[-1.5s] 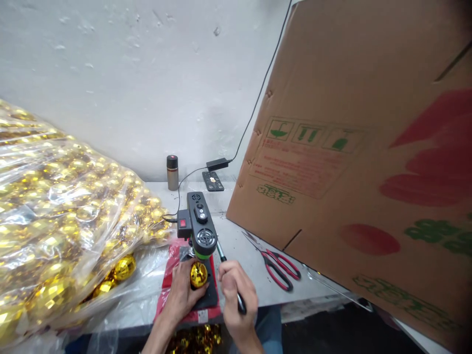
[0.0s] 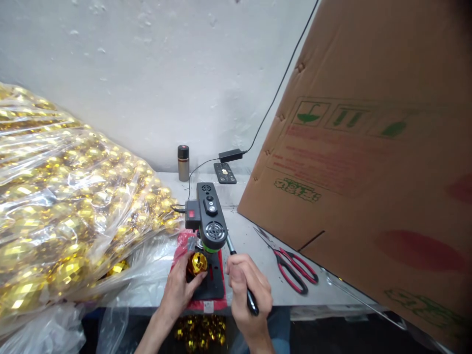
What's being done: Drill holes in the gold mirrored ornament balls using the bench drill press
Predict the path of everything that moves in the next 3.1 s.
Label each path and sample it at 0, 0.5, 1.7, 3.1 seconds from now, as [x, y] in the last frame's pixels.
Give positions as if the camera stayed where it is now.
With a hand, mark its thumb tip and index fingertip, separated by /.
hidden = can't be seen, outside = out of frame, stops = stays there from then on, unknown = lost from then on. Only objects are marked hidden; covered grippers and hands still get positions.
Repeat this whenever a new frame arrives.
gold mirrored ornament ball: [198, 264] [206, 265] [206, 263] [205, 286]
left hand: [200, 271]/[195, 252] [210, 275]/[206, 255] [211, 277]/[208, 256] [175, 260]/[181, 255]
right hand: [236, 266]/[227, 286] [236, 271]/[228, 290] [238, 286]/[225, 296] [237, 264]/[230, 288]

